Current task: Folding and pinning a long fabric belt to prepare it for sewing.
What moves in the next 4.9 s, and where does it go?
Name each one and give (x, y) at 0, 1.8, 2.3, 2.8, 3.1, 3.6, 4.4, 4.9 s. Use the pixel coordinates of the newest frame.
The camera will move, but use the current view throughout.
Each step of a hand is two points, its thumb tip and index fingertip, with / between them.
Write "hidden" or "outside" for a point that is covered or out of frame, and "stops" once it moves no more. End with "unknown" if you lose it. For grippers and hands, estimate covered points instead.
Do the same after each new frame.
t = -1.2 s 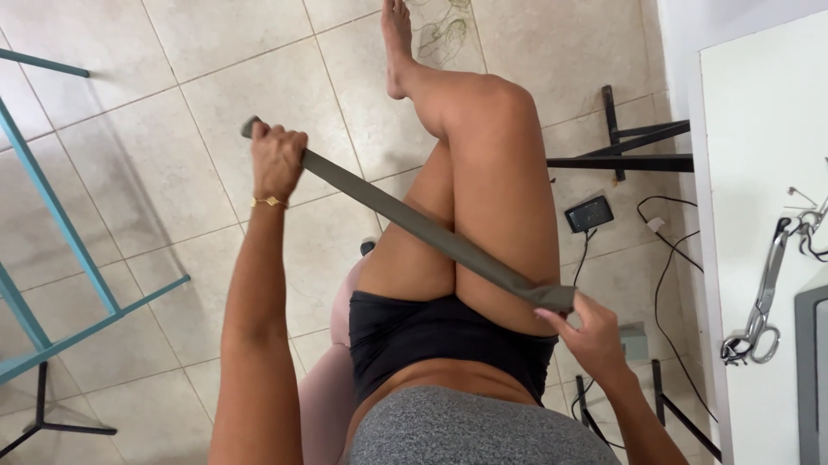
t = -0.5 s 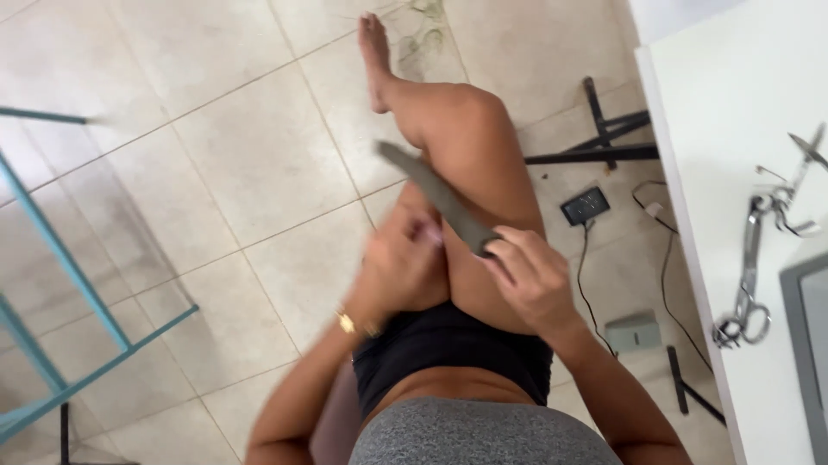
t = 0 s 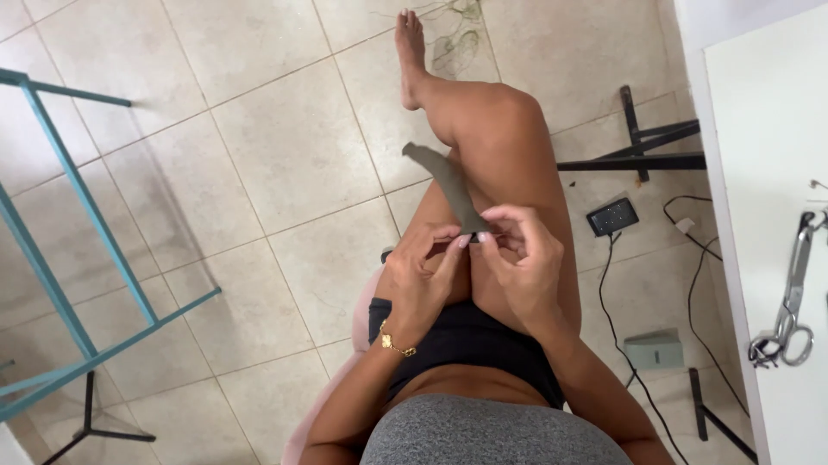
olive green fabric belt: (446, 181) (507, 331) (496, 336) (488, 321) (499, 358) (467, 216) (479, 262) (473, 263)
left hand: (469, 237)/(461, 232) (503, 358)/(520, 346) (489, 318)/(498, 312) (461, 296)/(482, 289) (472, 337)/(504, 328) (464, 246)/(467, 236) (493, 304)/(488, 272) (455, 296)/(481, 286)
right hand: (484, 230)/(490, 217) (524, 336)/(532, 320) (518, 291)/(523, 315) (491, 257)/(489, 275) (478, 258)/(477, 268) (457, 225)/(451, 202) (456, 234)/(458, 244) (470, 204)/(464, 245)

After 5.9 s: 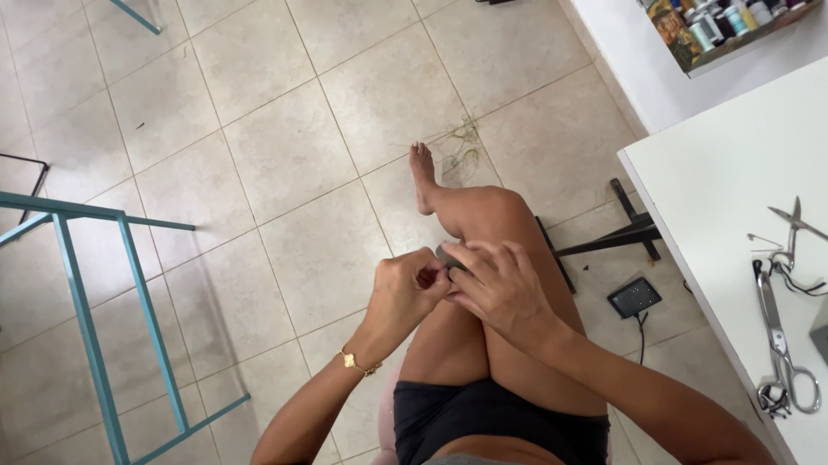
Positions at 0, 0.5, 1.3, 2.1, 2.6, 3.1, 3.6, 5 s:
olive green fabric belt: (448, 258) (423, 244) (449, 268) (488, 267) (485, 275) (452, 263) (430, 272) (426, 272)
left hand: (441, 274)/(438, 275) (444, 271)/(441, 274) (454, 279)/(443, 290) (478, 282)/(477, 274) (404, 233)/(428, 229) (342, 185)/(360, 178) (305, 184)/(322, 176) (462, 293)/(459, 297)
right hand: (451, 288)/(454, 271) (454, 268)/(461, 266) (460, 280)/(476, 293) (519, 289)/(523, 281) (562, 334)/(582, 323) (557, 350)/(577, 342) (587, 388)/(610, 393) (483, 312)/(480, 292)

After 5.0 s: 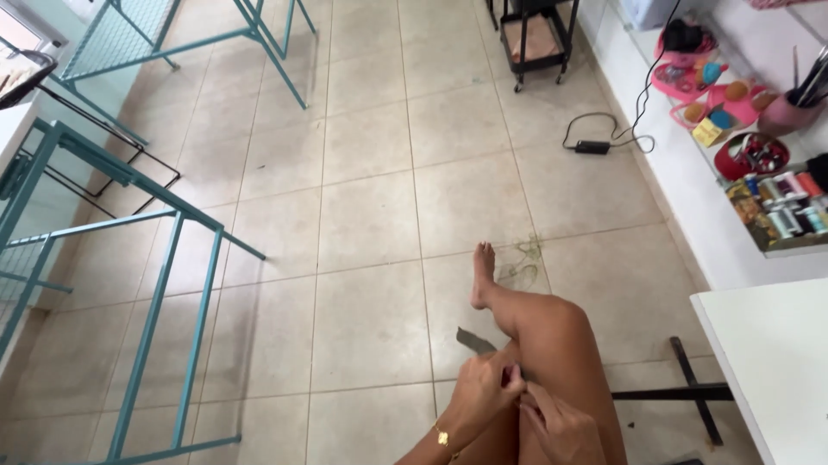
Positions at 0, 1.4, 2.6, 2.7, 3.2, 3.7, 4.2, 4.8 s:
olive green fabric belt: (480, 345) (488, 349) (463, 339) (463, 342) (469, 346) (484, 371) (479, 352) (479, 345)
left hand: (511, 374)/(508, 377) (503, 385)/(495, 388) (491, 362)/(482, 371) (493, 360)/(479, 366) (467, 384)/(468, 390) (476, 375)/(473, 384) (472, 350)/(470, 358) (471, 348)/(468, 349)
right hand: (524, 404)/(526, 382) (519, 391)/(512, 385) (491, 385)/(481, 361) (493, 380)/(488, 367) (496, 380)/(492, 391) (498, 399)/(482, 376) (489, 354)/(493, 359) (484, 350)/(490, 356)

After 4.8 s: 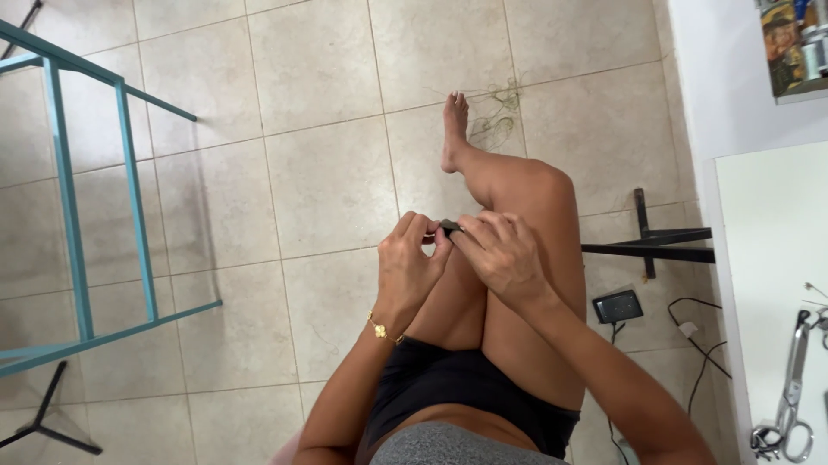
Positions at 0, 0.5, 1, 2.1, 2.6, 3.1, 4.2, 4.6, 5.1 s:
olive green fabric belt: (448, 227) (436, 227) (459, 240) (428, 224) (438, 233) (496, 246) (470, 243) (438, 205) (457, 247)
left hand: (439, 231)/(436, 232) (449, 242)/(446, 247) (455, 248)/(449, 251) (489, 247)/(478, 252) (470, 252)/(464, 257) (458, 227)/(456, 237) (390, 148)/(404, 145) (376, 142)/(389, 140) (417, 195)/(395, 187)
right hand: (454, 234)/(461, 239) (461, 241)/(459, 239) (465, 252)/(470, 252) (477, 243)/(479, 224) (466, 256)/(473, 258) (536, 263)/(532, 261) (548, 354)/(567, 368) (563, 327)/(568, 321) (503, 300)/(522, 279)

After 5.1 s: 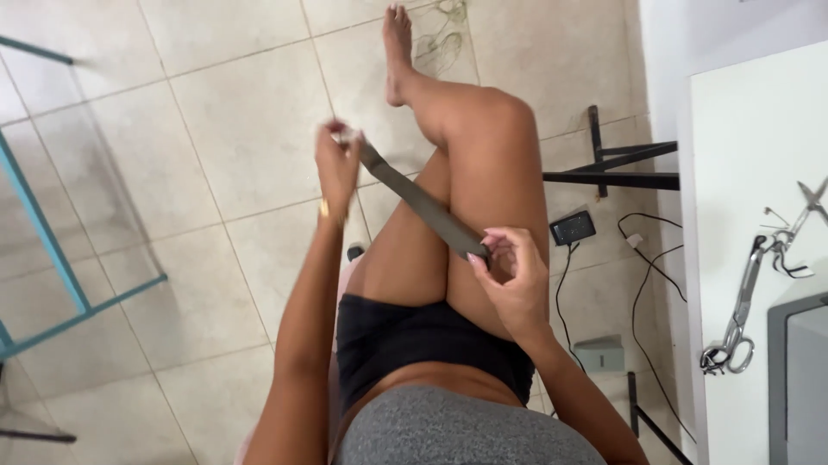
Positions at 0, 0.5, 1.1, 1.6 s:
olive green fabric belt: (414, 196) (423, 203) (439, 190) (436, 181)
left hand: (362, 137)/(336, 130) (449, 250)/(434, 230) (440, 229)/(427, 218) (441, 216)/(441, 213)
right hand: (470, 254)/(489, 229) (455, 244)/(459, 214) (457, 227)/(464, 202) (466, 215)/(454, 218)

